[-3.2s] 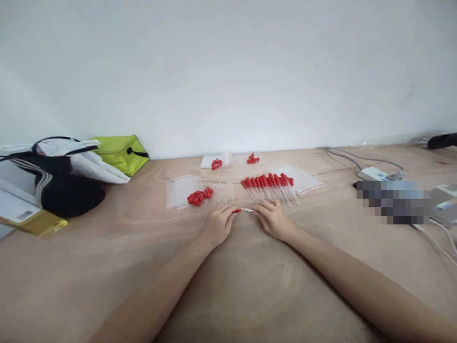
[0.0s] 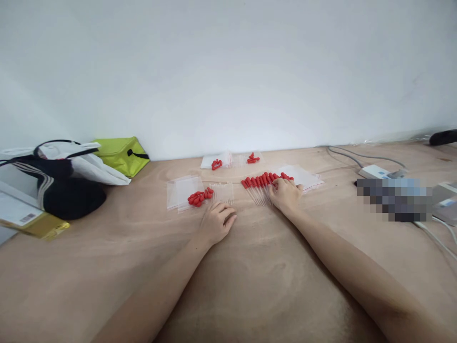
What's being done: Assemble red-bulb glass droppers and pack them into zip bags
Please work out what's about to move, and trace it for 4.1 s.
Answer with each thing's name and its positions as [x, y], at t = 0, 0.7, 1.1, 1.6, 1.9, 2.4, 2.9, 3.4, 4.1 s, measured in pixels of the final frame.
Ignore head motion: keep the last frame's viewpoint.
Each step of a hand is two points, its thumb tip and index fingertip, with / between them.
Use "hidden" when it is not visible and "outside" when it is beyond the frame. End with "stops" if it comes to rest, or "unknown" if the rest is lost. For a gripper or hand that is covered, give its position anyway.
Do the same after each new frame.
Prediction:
red rubber bulb: hidden hidden hidden [214, 196] [223, 213] [233, 212] [234, 214] [236, 220] [234, 220]
glass dropper tube: hidden hidden hidden hidden [254, 196] [248, 210] [247, 213] [248, 217] [246, 219]
left hand: [235, 216]/[237, 215] [217, 193]/[213, 188] [222, 194]/[221, 188] [215, 191]/[217, 185] [225, 211]/[232, 207] [232, 213]/[237, 209] [236, 216]/[240, 216] [239, 221]/[241, 223] [239, 220]/[241, 221]
right hand: [272, 185]/[274, 186] [233, 193]/[237, 196] [241, 193]/[245, 196] [244, 194]/[245, 198] [255, 198]/[256, 198] [266, 218]/[251, 213] [257, 215]/[250, 216] [257, 216]/[252, 217] [248, 219]/[247, 224]

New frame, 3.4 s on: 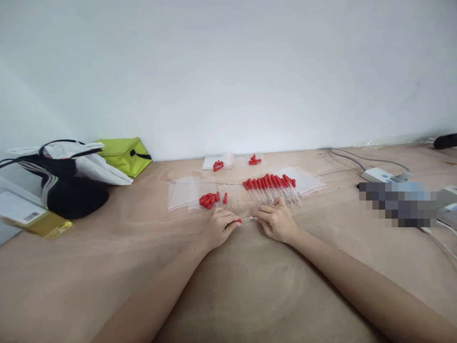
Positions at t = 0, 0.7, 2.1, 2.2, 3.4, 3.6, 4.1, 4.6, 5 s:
red rubber bulb: [238, 221] [236, 221] [242, 185] stops
glass dropper tube: [249, 218] [247, 220] hidden hidden [250, 196] stops
red rubber bulb: [226, 198] [226, 198] [230, 217] [230, 219] [238, 217] [239, 219] [240, 219] [239, 221] [237, 216]
left hand: [240, 222]/[242, 224] [241, 222]/[242, 223] [226, 219]/[227, 218] [227, 220]/[228, 219] [239, 218]/[241, 220] [240, 219]/[242, 220] [241, 219]/[243, 222] [243, 221]/[245, 224] [240, 217]/[242, 215]
right hand: [258, 218]/[253, 219] [249, 221]/[249, 225] [241, 195]/[245, 197] [242, 195]/[245, 197] [264, 218]/[254, 218] [263, 219]/[253, 219] [260, 217]/[252, 218] [255, 220]/[250, 224] [250, 219]/[249, 220]

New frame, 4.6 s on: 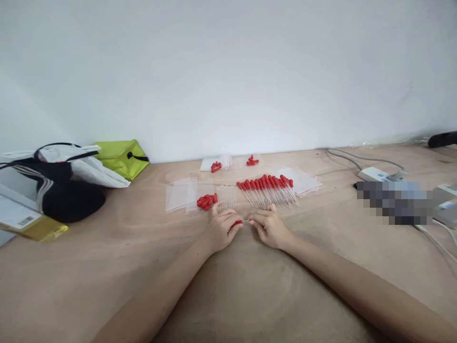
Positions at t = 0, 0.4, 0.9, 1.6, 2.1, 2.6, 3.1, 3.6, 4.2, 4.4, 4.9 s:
red rubber bulb: [237, 223] [235, 218] [242, 186] hidden hidden hidden hidden hidden hidden hidden hidden
red rubber bulb: hidden hidden hidden hidden [222, 203] [233, 212] [234, 216] [238, 223] [235, 221] stops
glass dropper tube: hidden hidden hidden hidden hidden [255, 206] [248, 215] [250, 220] [248, 220] stops
left hand: [241, 223]/[243, 225] [238, 218]/[240, 217] [213, 204]/[210, 197] [212, 202]/[212, 202] [221, 206]/[223, 203] [230, 215]/[237, 209] [236, 217]/[238, 217] [240, 222]/[243, 224] [242, 222]/[241, 223] [241, 223]/[240, 223] [240, 221]/[244, 215]
right hand: [253, 221]/[249, 225] [248, 220]/[247, 222] [249, 190]/[250, 189] [236, 193]/[240, 196] [234, 193]/[237, 193] [264, 210]/[256, 207] [261, 219]/[248, 215] [258, 219]/[251, 219] [256, 218]/[252, 222] [255, 220]/[252, 223] [249, 218]/[247, 225]

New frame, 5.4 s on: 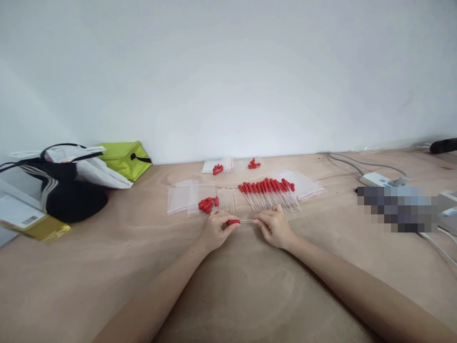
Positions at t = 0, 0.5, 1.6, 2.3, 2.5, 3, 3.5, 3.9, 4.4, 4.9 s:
red rubber bulb: hidden hidden hidden [234, 211] [240, 222] [239, 219] [239, 217] [240, 224] [236, 226] [235, 212]
glass dropper tube: hidden hidden hidden [252, 200] [262, 208] [255, 214] [253, 217] [251, 219] [249, 224] [248, 216]
left hand: [240, 223]/[239, 225] [239, 220]/[239, 221] [217, 206]/[212, 202] [229, 213]/[229, 214] [235, 223]/[236, 224] [241, 220]/[243, 219] [241, 219]/[243, 220] [243, 224]/[245, 227] [244, 227]/[244, 227] [236, 215]/[232, 204]
right hand: [256, 220]/[255, 226] [251, 224]/[253, 227] [237, 198]/[241, 200] [254, 203]/[256, 205] [271, 215]/[265, 213] [263, 216]/[258, 217] [260, 218]/[254, 221] [257, 220]/[251, 220] [254, 223]/[250, 228] [250, 217]/[249, 219]

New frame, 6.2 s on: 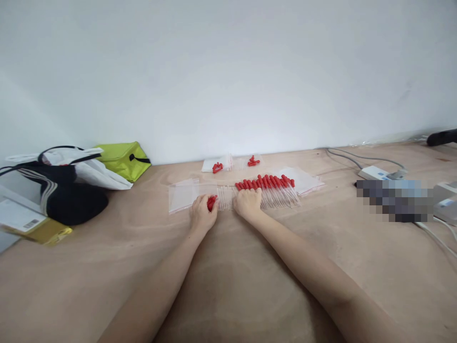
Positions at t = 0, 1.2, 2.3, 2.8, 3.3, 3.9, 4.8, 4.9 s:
red rubber bulb: hidden [238, 212] [242, 222] [240, 218] [239, 220] [238, 218] [241, 183] [241, 183]
left hand: [217, 202]/[215, 198] [240, 214]/[243, 211] [245, 221]/[245, 223] [244, 219]/[245, 221] [243, 221]/[244, 223] [242, 219]/[243, 218] [225, 211]/[214, 199] [224, 210]/[214, 201]
right hand: [238, 198]/[241, 199] [263, 216]/[258, 216] [268, 216]/[255, 218] [269, 215]/[256, 216] [260, 219]/[255, 222] [251, 221]/[252, 224] [244, 192]/[247, 188] [244, 193]/[248, 188]

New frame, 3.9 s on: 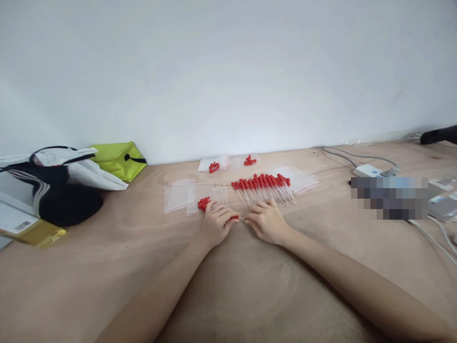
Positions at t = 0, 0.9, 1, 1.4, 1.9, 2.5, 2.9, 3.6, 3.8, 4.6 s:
red rubber bulb: [234, 217] [238, 183] [238, 183] hidden hidden hidden hidden hidden hidden hidden
red rubber bulb: hidden hidden hidden hidden [218, 204] [230, 218] [232, 212] [235, 217] [235, 217] [234, 221]
glass dropper tube: hidden hidden hidden hidden hidden [253, 209] [248, 210] [247, 214] [247, 214] [245, 220]
left hand: [238, 219]/[239, 218] [222, 210]/[210, 198] [220, 210]/[210, 201] [208, 208]/[204, 205] [216, 207]/[216, 206] [231, 222]/[233, 212] [234, 213]/[236, 212] [236, 216]/[239, 218] [236, 218]/[239, 220] [238, 222]/[239, 223]
right hand: [247, 221]/[248, 223] [240, 192]/[244, 187] [240, 192]/[244, 188] [229, 196]/[233, 199] [230, 198]/[230, 200] [266, 210]/[257, 208] [260, 212]/[251, 210] [258, 213]/[248, 214] [260, 214]/[248, 214] [249, 220]/[246, 223]

